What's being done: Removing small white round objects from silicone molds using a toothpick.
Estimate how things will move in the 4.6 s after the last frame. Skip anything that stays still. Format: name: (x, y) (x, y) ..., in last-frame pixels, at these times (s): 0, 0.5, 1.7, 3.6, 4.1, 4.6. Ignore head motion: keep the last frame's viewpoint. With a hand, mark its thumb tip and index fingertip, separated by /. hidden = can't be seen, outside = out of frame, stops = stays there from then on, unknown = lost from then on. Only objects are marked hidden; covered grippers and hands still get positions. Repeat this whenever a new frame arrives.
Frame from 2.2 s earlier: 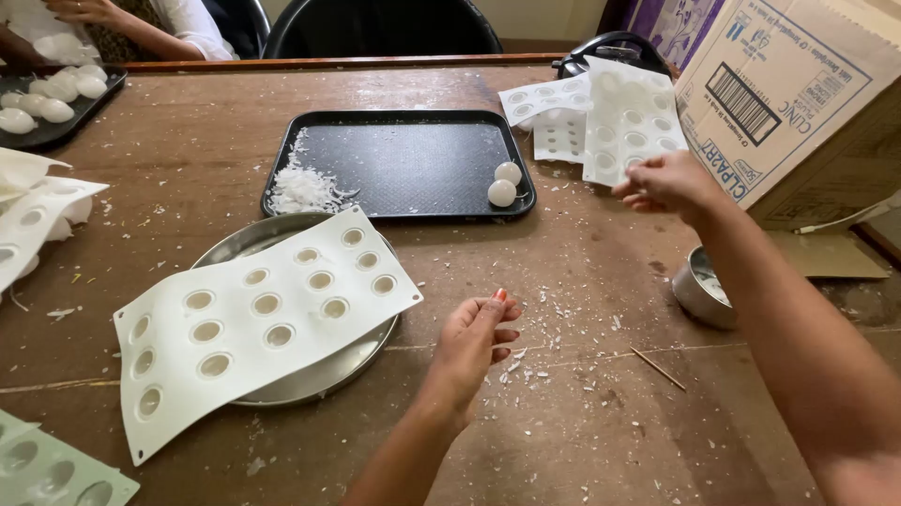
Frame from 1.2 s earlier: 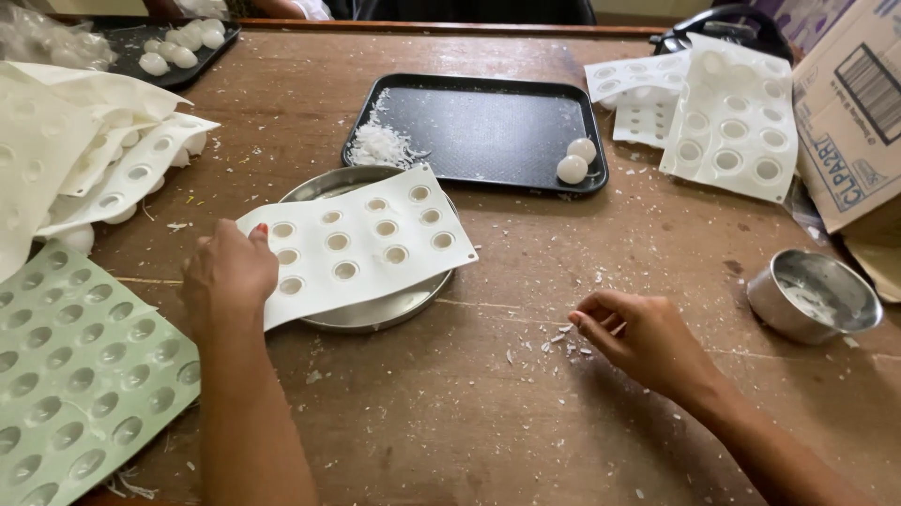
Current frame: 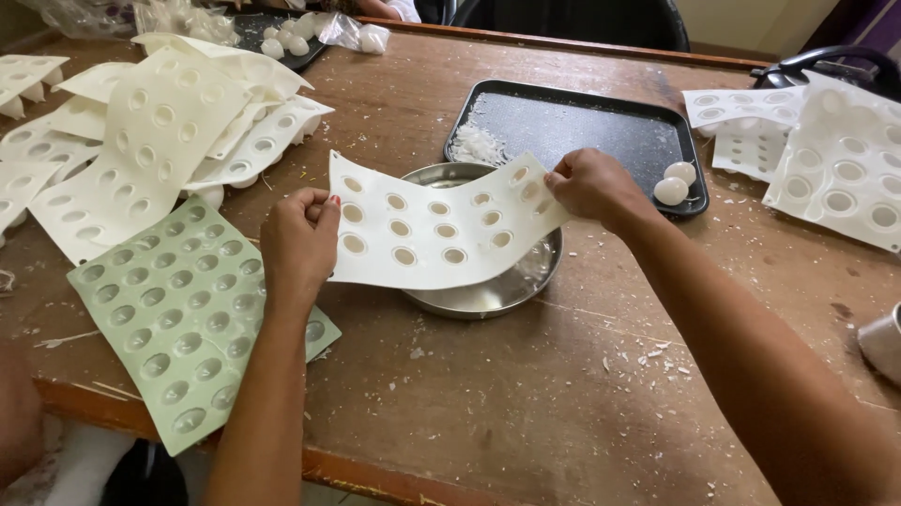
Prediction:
white silicone mold with 15 round cavities: (443, 233) (445, 214) (528, 219) (655, 395) stops
round shallow steel pan: (472, 242) (472, 242) (472, 242) (437, 231) (392, 220) (395, 222)
left hand: (336, 201)/(332, 205) (340, 162)/(335, 169) (376, 177)/(381, 178) (444, 307)/(427, 301) (346, 277)/(339, 271) (359, 277)/(363, 262)
right hand: (545, 178)/(553, 193) (549, 155)/(556, 158) (715, 190)/(697, 201) (887, 452)/(898, 457) unknown

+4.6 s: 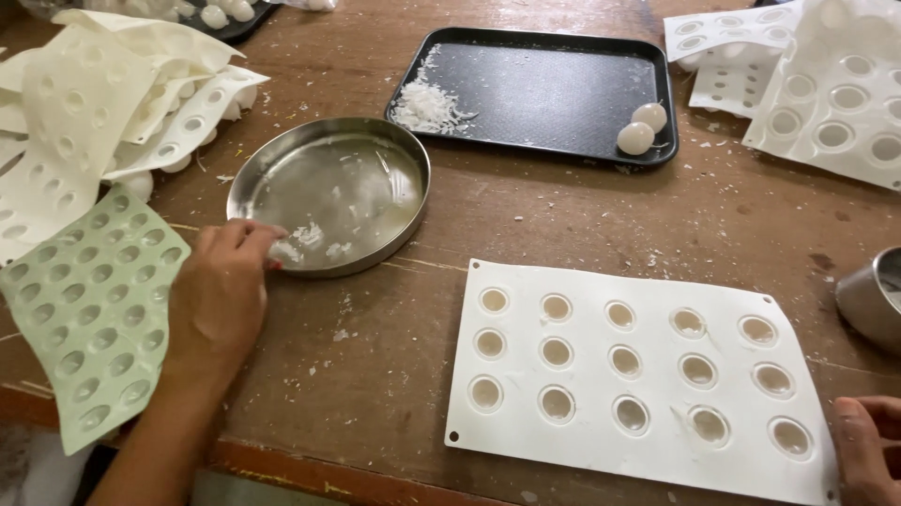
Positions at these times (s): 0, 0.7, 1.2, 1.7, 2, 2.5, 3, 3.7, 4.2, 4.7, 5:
white silicone mold with 15 round cavities: (625, 365) (624, 366) (602, 362) (606, 354) (599, 341) (606, 334) stops
wooden toothpick: (783, 377) (783, 377) (783, 377) (783, 377) (783, 377) (797, 379) (800, 274) (687, 328) (686, 329) (692, 327) (652, 324)
left hand: (279, 260)/(283, 244) (487, 264)/(470, 279) (468, 250)/(458, 265) (471, 248)/(459, 263) (461, 254)/(449, 262) (478, 254)/(460, 250) (491, 261)/(479, 260) (501, 271)/(489, 270) (504, 271)/(492, 270) (509, 284)/(494, 273) (512, 289)/(494, 278)
right hand: (849, 418)/(851, 427) (762, 292)/(786, 335) (757, 292)/(773, 320) (766, 284)/(775, 313) (793, 303)/(794, 311) (802, 383)/(811, 386) (818, 311)/(818, 309) (701, 351)/(683, 332) (699, 349)/(681, 332) (701, 343)/(691, 328) (673, 342)/(663, 322)

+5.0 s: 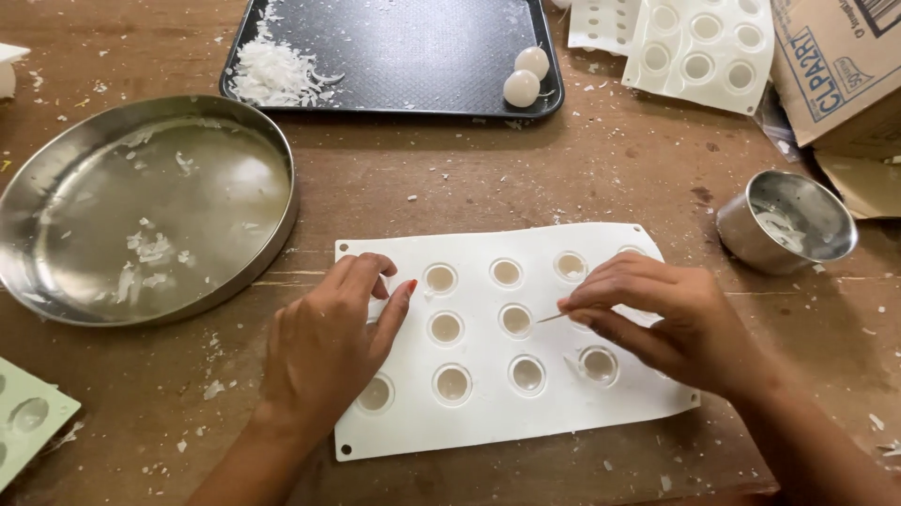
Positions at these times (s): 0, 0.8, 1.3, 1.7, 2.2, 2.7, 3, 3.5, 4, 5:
white silicone mold with 15 round cavities: (515, 323) (515, 323) (515, 323) (515, 323) (515, 323) (515, 323) (515, 323) (515, 323) (527, 332) (520, 342)
wooden toothpick: (560, 315) (521, 318) (724, 231) (717, 230) (709, 234) (703, 273) (713, 300) (713, 300) (713, 300) (724, 298)
left hand: (404, 290)/(382, 279) (401, 293)/(387, 282) (459, 350)/(449, 346) (435, 347)/(429, 341) (436, 346)/(428, 344) (439, 347)/(423, 349) (417, 308)/(410, 302) (393, 278)/(364, 231) (375, 260)/(362, 249) (371, 249)/(393, 279)
right hand: (584, 321)/(572, 302) (537, 331)/(523, 311) (730, 199)/(726, 198) (720, 218)/(716, 216) (712, 216)/(711, 212) (703, 250)/(715, 237) (698, 233)/(706, 221) (451, 297)/(446, 227) (409, 303)/(408, 261) (708, 300)/(725, 301)

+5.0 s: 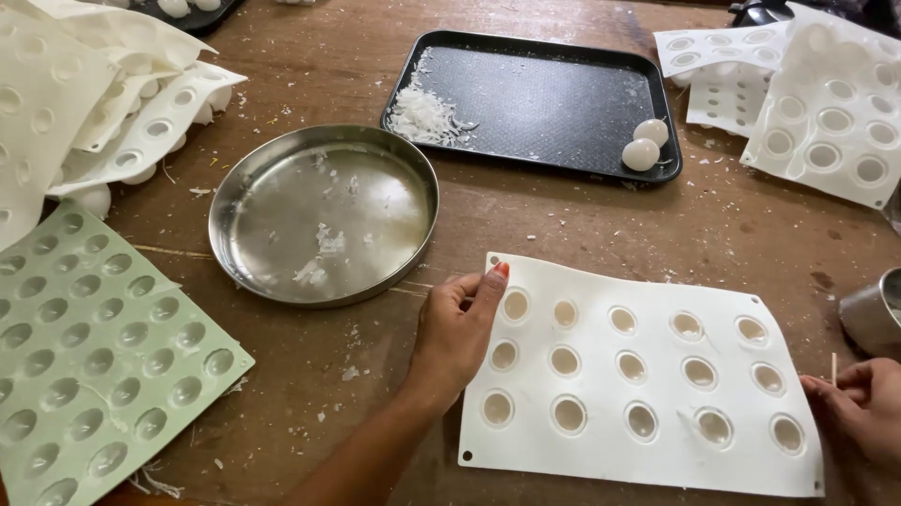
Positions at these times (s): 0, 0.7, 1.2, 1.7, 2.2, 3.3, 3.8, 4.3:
white silicone mold with 15 round cavities: (631, 367) (640, 354) (624, 352) (626, 349) (625, 351) (630, 354) (634, 355) (634, 363)
wooden toothpick: (833, 374) (574, 281) (543, 293) (538, 293) (533, 288) (567, 297) (589, 275) hidden
left hand: (503, 267)/(510, 296) (503, 267)/(522, 303) (489, 267)/(518, 288) (492, 268)/(523, 290) (506, 268)/(532, 297) (513, 272)/(537, 308) (525, 275)/(535, 321) (512, 277)/(528, 321)
right hand: (811, 375)/(831, 380) (584, 302)/(591, 280) (567, 324)/(566, 306) (558, 329)/(554, 307) (554, 318)/(547, 295) (565, 313)/(551, 284) (583, 277)/(589, 268) outside

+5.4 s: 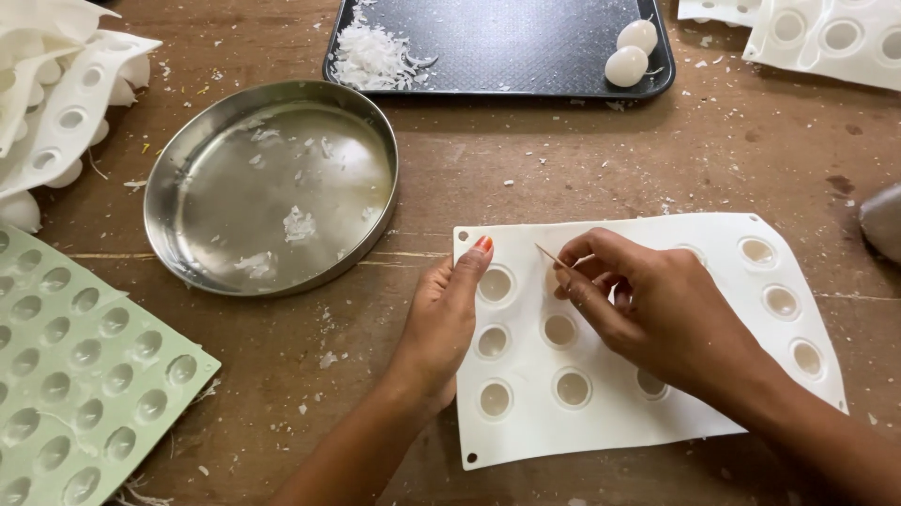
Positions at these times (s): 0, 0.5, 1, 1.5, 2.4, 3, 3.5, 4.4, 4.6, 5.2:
wooden toothpick: (556, 260) (550, 265) (558, 257) (583, 247) (860, 134) (542, 289) (545, 289) (594, 229) (578, 243) hidden
left hand: (480, 246)/(510, 271) (481, 248)/(510, 271) (482, 248)/(508, 270) (506, 256)/(538, 286) (479, 251)/(508, 280) (473, 253)/(499, 271) (478, 249)/(511, 274) (483, 250)/(513, 279) (484, 251)/(514, 281) (478, 249)/(505, 280)
right hand: (564, 281)/(563, 259) (565, 291)/(554, 277) (573, 279)/(568, 265) (561, 266)/(573, 252) (820, 149)/(837, 154) (556, 306)/(553, 290) (548, 305)/(549, 293) (576, 265)/(571, 247) (550, 275)/(558, 246) (793, 129)/(795, 134)

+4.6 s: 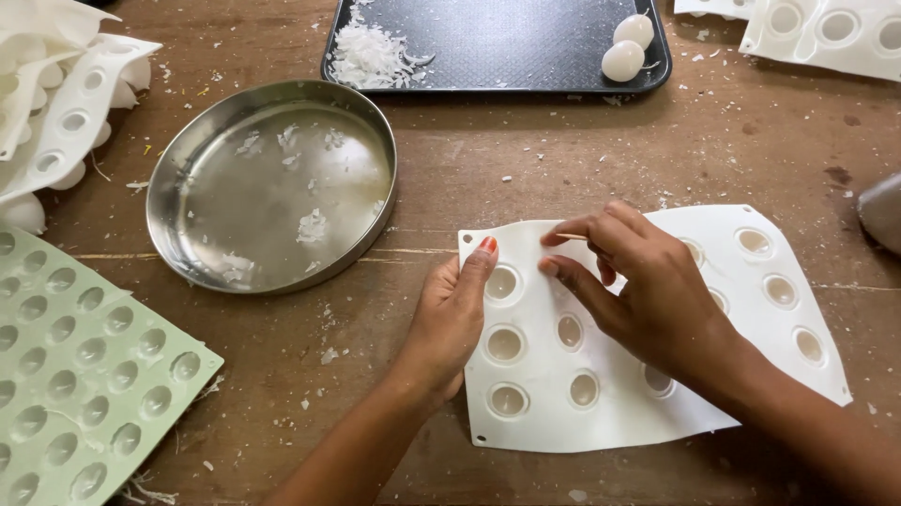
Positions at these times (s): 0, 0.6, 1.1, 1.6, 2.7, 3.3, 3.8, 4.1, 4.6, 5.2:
wooden toothpick: (574, 238) hidden hidden (594, 274) (545, 321) (554, 349) (550, 347) (543, 345) (620, 276) (717, 191)
left hand: (483, 248)/(513, 276) (477, 246)/(504, 276) (487, 246)/(511, 273) (494, 248)/(520, 275) (482, 252)/(505, 261) (476, 255)/(499, 263) (476, 253)/(496, 266) (478, 250)/(494, 266) (479, 250)/(499, 265) (479, 251)/(501, 260)
right hand: (547, 269)/(555, 241) (786, 121)/(789, 127) (643, 216)/(642, 200) (571, 267)/(547, 248) (543, 416)/(504, 292) (528, 369)/(506, 317) (526, 357)/(520, 329) (529, 352)/(529, 332) (731, 187)/(739, 178) (702, 201)/(707, 205)

